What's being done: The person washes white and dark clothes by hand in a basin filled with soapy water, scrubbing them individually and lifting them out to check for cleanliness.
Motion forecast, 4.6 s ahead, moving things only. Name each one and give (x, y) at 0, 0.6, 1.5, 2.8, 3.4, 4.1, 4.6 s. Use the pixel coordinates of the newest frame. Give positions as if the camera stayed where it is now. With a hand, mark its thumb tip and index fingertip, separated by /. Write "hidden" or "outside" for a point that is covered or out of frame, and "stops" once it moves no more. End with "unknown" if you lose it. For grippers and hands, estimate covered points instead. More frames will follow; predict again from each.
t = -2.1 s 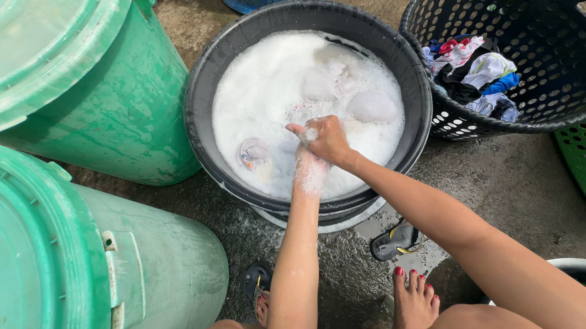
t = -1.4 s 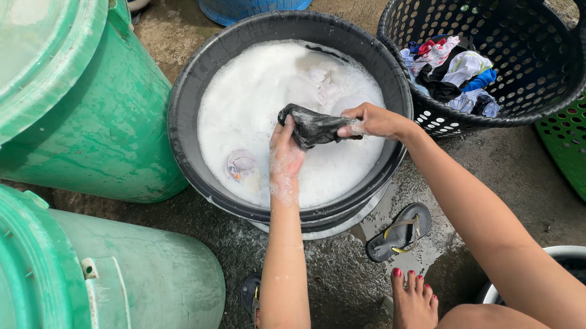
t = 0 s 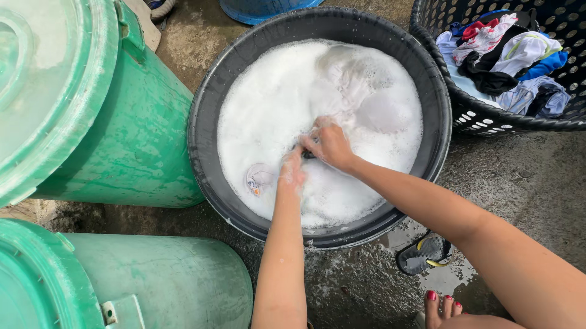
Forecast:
black sock: (307, 152) (309, 166) (339, 139) (317, 158) (310, 165) (323, 150) (308, 148)
left hand: (302, 146)/(299, 143) (287, 139)/(304, 137) (326, 162)/(320, 152) (305, 140)/(314, 140) (299, 139)/(309, 136) (304, 138)/(313, 137) (298, 139)/(313, 138)
right hand: (305, 137)/(316, 132) (288, 137)/(305, 145) (348, 111)/(348, 115) (305, 130)/(321, 141) (273, 135)/(297, 151) (333, 137)/(340, 138) (273, 170)/(299, 179)

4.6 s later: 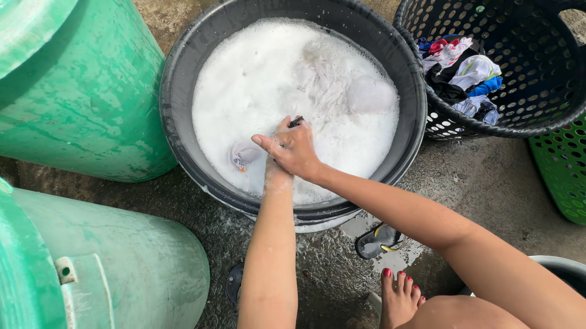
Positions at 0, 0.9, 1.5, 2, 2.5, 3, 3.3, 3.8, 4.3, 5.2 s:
black sock: (295, 122) (316, 102) (296, 138) (300, 124) (303, 110) (346, 101) (338, 112) (438, 44) (449, 94) (449, 94)
white shirt: hidden hidden hidden hidden hidden hidden hidden (311, 128) (305, 115) (330, 73)
left hand: (282, 115)/(298, 116) (275, 103)/(284, 105) (290, 116)/(299, 115) (282, 116)/(296, 120) (296, 112)/(300, 110) (315, 134)/(319, 131) (340, 144)/(340, 141) (335, 166)/(318, 132) (283, 70)/(299, 70) outside
right hand: (262, 139)/(285, 152) (361, 92)/(358, 104) (286, 132)/(293, 136) (267, 129)/(284, 142) (303, 115)/(300, 110) (364, 79)/(358, 96) (362, 89)/(360, 106) (433, 47)/(462, 25) (337, 122)/(330, 97) (392, 54)/(388, 43)

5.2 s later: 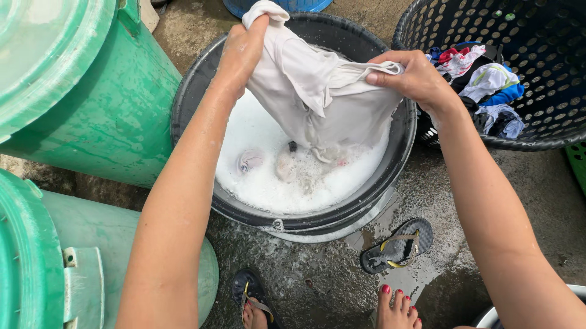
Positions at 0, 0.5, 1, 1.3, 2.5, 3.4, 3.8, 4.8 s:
white shirt: (316, 96) (303, 107) (268, 96) (302, 139) (327, 141) (298, 160) (274, 108) (323, 134)
left hand: (262, 16)/(255, 30) (232, 53)/(230, 63) unknown
right hand: (372, 78)/(371, 67) (446, 50)/(442, 61) (337, 105)/(339, 106) (354, 106)/(356, 108) (365, 119)/(370, 104) (339, 189)/(332, 157) (329, 137)/(329, 131) (362, 102)/(347, 91)

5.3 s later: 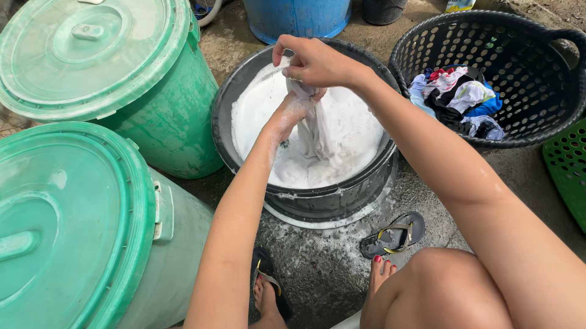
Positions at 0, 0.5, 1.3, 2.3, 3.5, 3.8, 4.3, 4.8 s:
white shirt: (314, 123) (279, 50) (296, 144) (298, 140) (289, 141) (287, 143) (295, 124) (301, 137)
left hand: (321, 85)/(318, 83) outside (289, 130)/(294, 121) (286, 127)/(307, 120) (282, 124)/(297, 121) (287, 123)/(299, 122) (266, 118)/(283, 114) (283, 133)/(300, 123)
right hand: (292, 72)/(283, 59) (295, 160)/(287, 155) (316, 122)/(318, 115) (291, 109)/(291, 110) (290, 145)/(290, 125) (295, 133)/(297, 123) (314, 105)/(315, 85) (293, 118)/(291, 111)

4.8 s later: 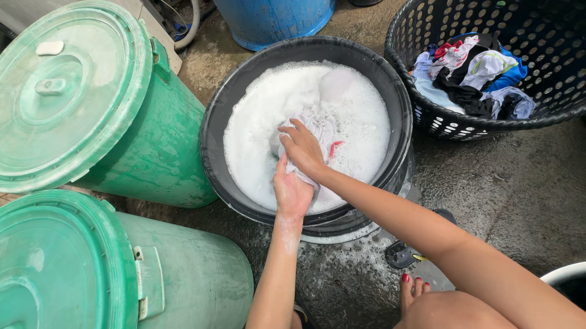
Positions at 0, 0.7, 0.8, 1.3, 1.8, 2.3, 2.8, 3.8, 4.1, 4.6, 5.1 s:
white shirt: (298, 155) (275, 117) (272, 114) (315, 156) (312, 148) (305, 146) (309, 158) (298, 169) (284, 152) (305, 150) (313, 161)
white soap bar: hidden hidden (350, 103) (352, 112) (353, 120) (355, 128) hidden hidden hidden (326, 122) (304, 137)
left hand: (277, 156)/(293, 141) (228, 97)/(260, 70) (190, 118)/(223, 75) (293, 161)/(312, 151) (269, 161)/(291, 147) (245, 136)/(279, 124) (295, 160)/(304, 155) (274, 162)/(292, 153) (241, 126)/(264, 113) (296, 156)/(282, 148) (341, 181)/(322, 156)
right hand: (285, 138)/(282, 130) (310, 145)/(302, 143) (337, 87)/(327, 82) (300, 146)/(303, 145) (286, 154)/(285, 138) (335, 110)/(326, 116) (294, 150)/(295, 142) (284, 163)/(275, 152) (306, 158)/(300, 151) (296, 99)/(304, 107) (266, 128)/(277, 132)

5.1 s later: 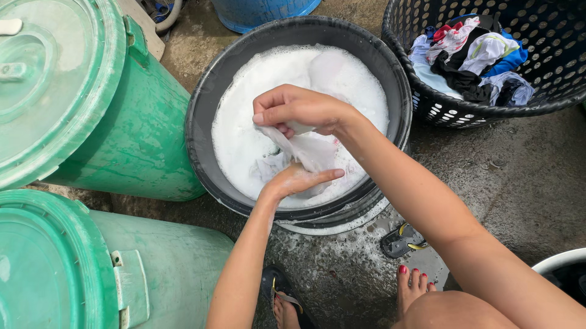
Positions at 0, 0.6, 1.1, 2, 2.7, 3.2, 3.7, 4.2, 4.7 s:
white shirt: (307, 154) (256, 101) (303, 140) (277, 110) (287, 165) (379, 101) (298, 130) (319, 148) (288, 90)
white soap bar: (300, 126) (349, 79) hidden hidden hidden hidden hidden hidden (345, 134)
left hand: (335, 175)/(314, 148) (192, 81)/(222, 53) (271, 142)/(293, 133) (217, 112)/(251, 85) (289, 141)/(296, 136) (366, 76)/(376, 72) (301, 122)/(315, 117) (297, 131)/(315, 126) (253, 85)/(284, 75)
right hand: (259, 116)/(270, 121) (350, 56)/(346, 42) (272, 160)/(272, 141) (319, 134)/(314, 127) (276, 150)/(277, 145) (385, 97)/(374, 95) (289, 134)/(300, 125) (310, 112)/(306, 115) (344, 109)/(335, 120)

